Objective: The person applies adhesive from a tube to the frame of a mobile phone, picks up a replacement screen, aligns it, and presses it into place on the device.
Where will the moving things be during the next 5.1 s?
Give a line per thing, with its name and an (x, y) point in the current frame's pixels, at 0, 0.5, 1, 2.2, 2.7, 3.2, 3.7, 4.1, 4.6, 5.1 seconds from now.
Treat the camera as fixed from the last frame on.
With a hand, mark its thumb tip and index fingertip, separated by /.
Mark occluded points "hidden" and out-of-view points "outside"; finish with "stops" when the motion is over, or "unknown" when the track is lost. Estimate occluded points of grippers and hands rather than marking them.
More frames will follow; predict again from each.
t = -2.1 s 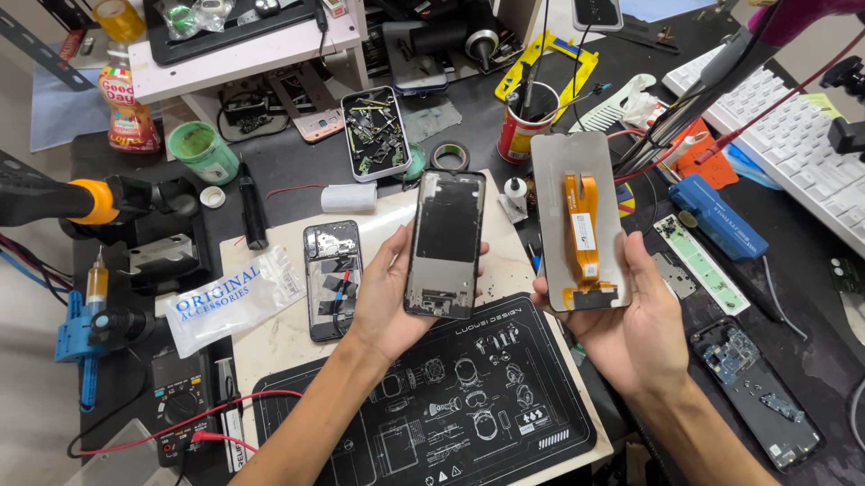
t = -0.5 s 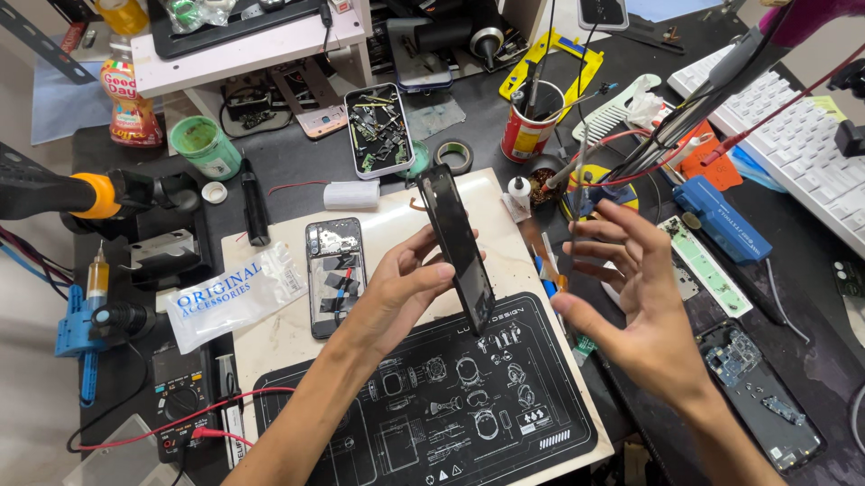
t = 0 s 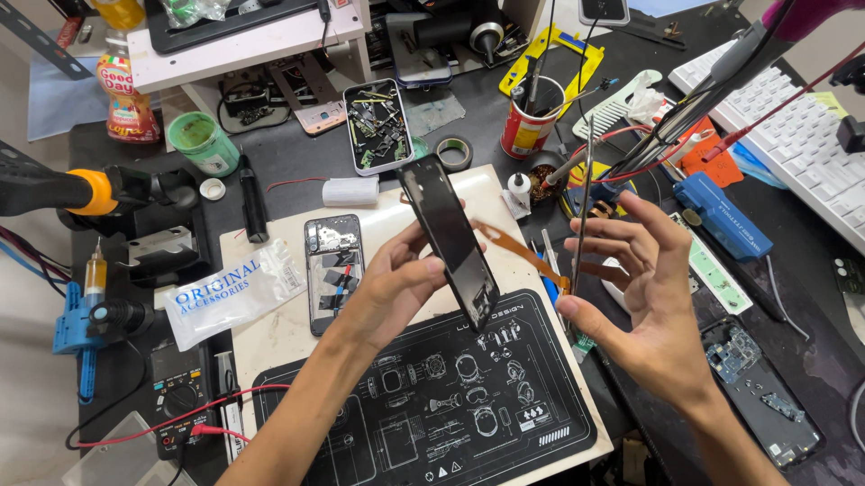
black phone frame: (449, 242) (420, 227) (410, 224) (408, 215) (411, 218) (418, 227) (416, 226) (419, 230) (437, 242) (468, 263)
replacement screen with orange flex cable: (582, 209) (567, 217) (539, 231) (520, 255) (528, 254) (528, 247) (530, 246) (529, 247) (528, 245) (534, 236)
left hand: (439, 268)/(462, 217) (408, 244)/(432, 192) (390, 241)/(424, 188) (403, 248)/(409, 180) (407, 251)/(414, 183) (407, 256)/(427, 192) (404, 243)/(423, 190) (408, 252)/(425, 191) (428, 270)/(442, 204) (467, 289)/(473, 227)
right hand: (563, 305)/(626, 199) (556, 309)/(629, 199) (543, 325)/(617, 211) (529, 339)/(615, 219) (534, 338)/(630, 208) (536, 327)/(628, 204) (538, 331)/(622, 201) (536, 330)/(621, 199) (530, 328)/(602, 204) (528, 319)/(584, 205)

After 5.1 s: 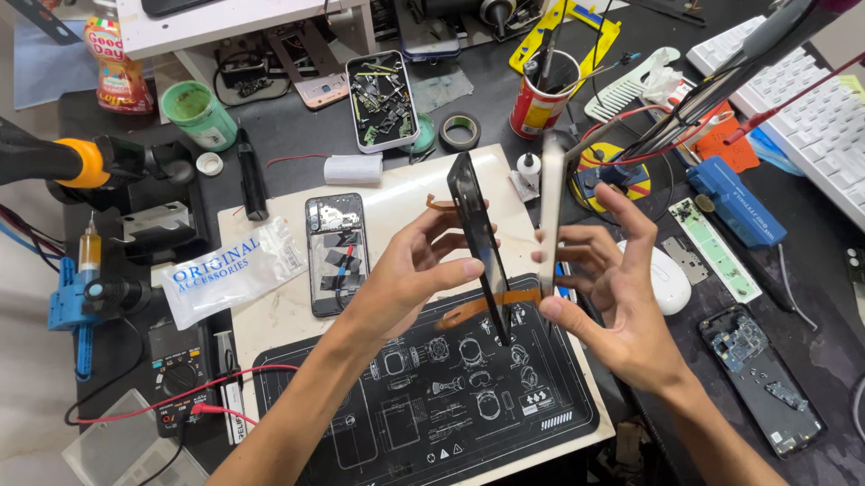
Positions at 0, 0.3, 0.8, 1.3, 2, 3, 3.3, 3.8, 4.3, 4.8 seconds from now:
black phone frame: (480, 246) (483, 245) (488, 248) (486, 249) (493, 254) (492, 255) (496, 271) (532, 354) (536, 363) (543, 327)
replacement screen with orange flex cable: (551, 219) (562, 212) (554, 215) (535, 232) (506, 245) (501, 255) (502, 269) (536, 355) (540, 364) (546, 327)
left hand: (479, 273)/(486, 209) (483, 275)/(485, 207) (489, 285)/(492, 212) (486, 283)/(491, 215) (495, 292)/(502, 218) (495, 298)/(506, 231) (482, 278)/(508, 240) (523, 360)/(555, 336) (529, 367)/(560, 340) (562, 377)/(564, 357)
right hand: (542, 304)/(606, 187) (535, 296)/(604, 195) (524, 308)/(592, 214) (517, 328)/(575, 225) (508, 331)/(533, 234) (503, 335)/(509, 252) (520, 324)/(515, 247) (574, 310)/(560, 279) (581, 306)/(564, 294) (579, 264)/(562, 256)

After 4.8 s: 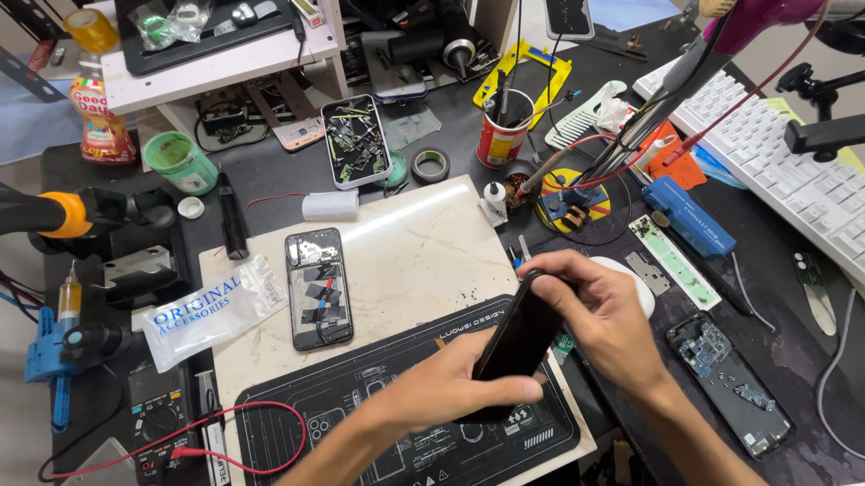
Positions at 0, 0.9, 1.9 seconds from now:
black phone frame: (511, 346) (473, 311) (437, 314)
replacement screen with orange flex cable: (514, 346) (474, 310) (438, 313)
left hand: (531, 393)/(534, 374) (482, 320)/(502, 308) (441, 303)/(471, 298)
right hand: (539, 284)/(524, 277) (519, 299)/(542, 229) (462, 375)/(465, 357)

